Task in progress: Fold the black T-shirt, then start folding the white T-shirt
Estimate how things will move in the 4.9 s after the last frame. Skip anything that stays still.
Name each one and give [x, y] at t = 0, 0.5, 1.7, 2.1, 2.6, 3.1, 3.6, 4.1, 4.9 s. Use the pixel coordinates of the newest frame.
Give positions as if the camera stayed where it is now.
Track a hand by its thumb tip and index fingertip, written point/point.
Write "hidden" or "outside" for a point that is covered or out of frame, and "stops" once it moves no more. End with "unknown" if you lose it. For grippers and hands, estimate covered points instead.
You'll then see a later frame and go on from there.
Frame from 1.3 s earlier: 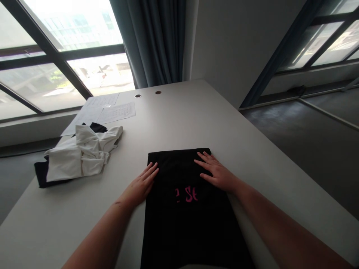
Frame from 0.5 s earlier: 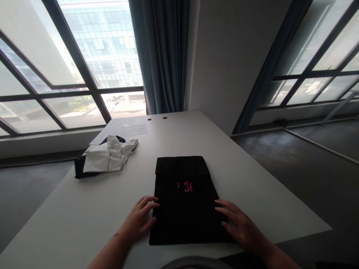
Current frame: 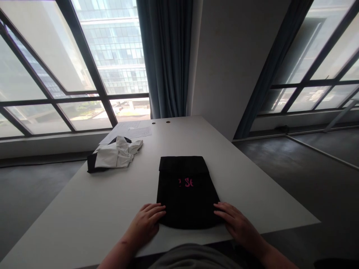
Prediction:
left hand: [152, 223]/[166, 214] [161, 220]/[173, 215] [159, 173]/[160, 172] [162, 172]/[159, 174] [181, 173]/[183, 169] [173, 177]/[173, 168] [160, 196]/[157, 182] [156, 200]/[159, 191] [155, 194]/[158, 193]
right hand: [229, 221]/[214, 213] [213, 213]/[196, 203] [217, 170]/[213, 169] [205, 169]/[206, 171] [186, 172]/[185, 167] [190, 175]/[189, 167] [209, 189]/[209, 182] [218, 199]/[214, 193] [221, 200]/[217, 199]

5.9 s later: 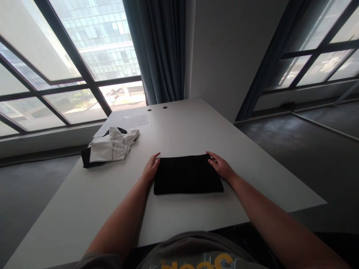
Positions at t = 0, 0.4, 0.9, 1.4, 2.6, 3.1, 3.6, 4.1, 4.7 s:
black T-shirt with pink print: [187, 174] [187, 176] [188, 178] [188, 180] [183, 177] [187, 158] [198, 122] [214, 118] [213, 117]
left hand: [159, 159]/[161, 153] [161, 160]/[163, 159] [160, 161]/[162, 159] [156, 166]/[161, 163] [171, 161]/[168, 165] [162, 153]/[163, 156] [153, 152]/[153, 155] stops
right hand: [209, 160]/[206, 153] [207, 158]/[206, 157] [208, 158]/[207, 158] [206, 159]/[205, 152] [192, 153]/[187, 150] [193, 137]/[188, 135] [210, 120]/[210, 117] [222, 121]/[226, 120] [218, 129]/[219, 125]

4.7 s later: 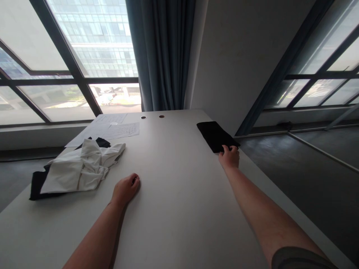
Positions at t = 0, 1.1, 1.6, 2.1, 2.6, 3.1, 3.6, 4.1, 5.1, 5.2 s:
right hand: [222, 152]/[223, 146] [215, 145]/[213, 139] [213, 148]/[215, 142] [216, 147]/[220, 142] [224, 145]/[230, 137] [230, 142]/[231, 141] [214, 144]/[217, 138] [207, 142]/[208, 137] [206, 149]/[208, 145] [207, 149]/[208, 146]

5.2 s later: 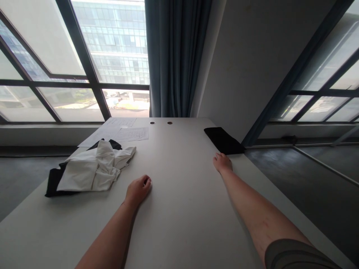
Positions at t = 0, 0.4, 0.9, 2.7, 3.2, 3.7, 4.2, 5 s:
white T-shirt: [95, 167] [95, 167] [95, 166] [152, 179] [161, 190] [162, 185] [171, 178] [172, 179]
left hand: [149, 179]/[150, 183] [149, 179]/[150, 182] [110, 167]/[100, 162] [142, 182]/[141, 182] [140, 183]/[137, 187] [137, 181]/[135, 184] [162, 203]/[164, 190] [121, 185]/[120, 175]
right hand: [216, 157]/[216, 154] [218, 159]/[217, 157] [204, 169]/[204, 163] [173, 197]/[170, 190] [170, 198]/[169, 186] [184, 182]/[186, 183] [212, 168]/[213, 168] [215, 165]/[215, 165]

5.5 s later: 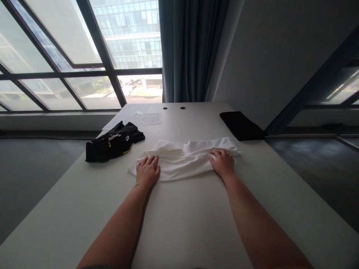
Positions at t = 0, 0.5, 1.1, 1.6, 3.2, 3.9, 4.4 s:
white T-shirt: [184, 159] [178, 165] [178, 174] [178, 182] [189, 179] [190, 181] [199, 187]
left hand: [158, 166]/[159, 157] [139, 163]/[136, 161] [123, 176]/[122, 179] [107, 182]/[106, 182] unknown
right hand: [211, 157]/[212, 154] [212, 165]/[215, 168] [236, 172]/[238, 165] [264, 182]/[259, 179] [236, 193]/[231, 184] [263, 190]/[259, 185] [296, 196]/[292, 192]

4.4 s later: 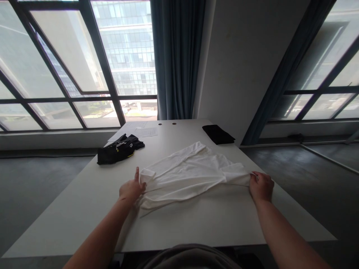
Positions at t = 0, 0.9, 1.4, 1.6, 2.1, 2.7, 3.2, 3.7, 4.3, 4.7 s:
white T-shirt: [188, 176] [167, 187] [169, 186] [169, 186] [168, 185] [171, 179] [174, 180] [185, 187] [185, 190] [177, 191]
left hand: [143, 183]/[139, 172] [101, 199]/[101, 187] [157, 191]/[158, 181] [161, 193]/[166, 181] [167, 193]/[166, 181] [161, 182]/[158, 175] [167, 182]/[163, 182] [190, 193]/[182, 196] [159, 168]/[156, 162] [133, 169]/[128, 165]
right hand: [251, 175]/[251, 174] [234, 178]/[232, 171] [191, 181]/[190, 174] [182, 181]/[181, 173] [185, 172]/[184, 173] [198, 169]/[196, 165] [194, 174]/[195, 167] [207, 168]/[207, 172] stops

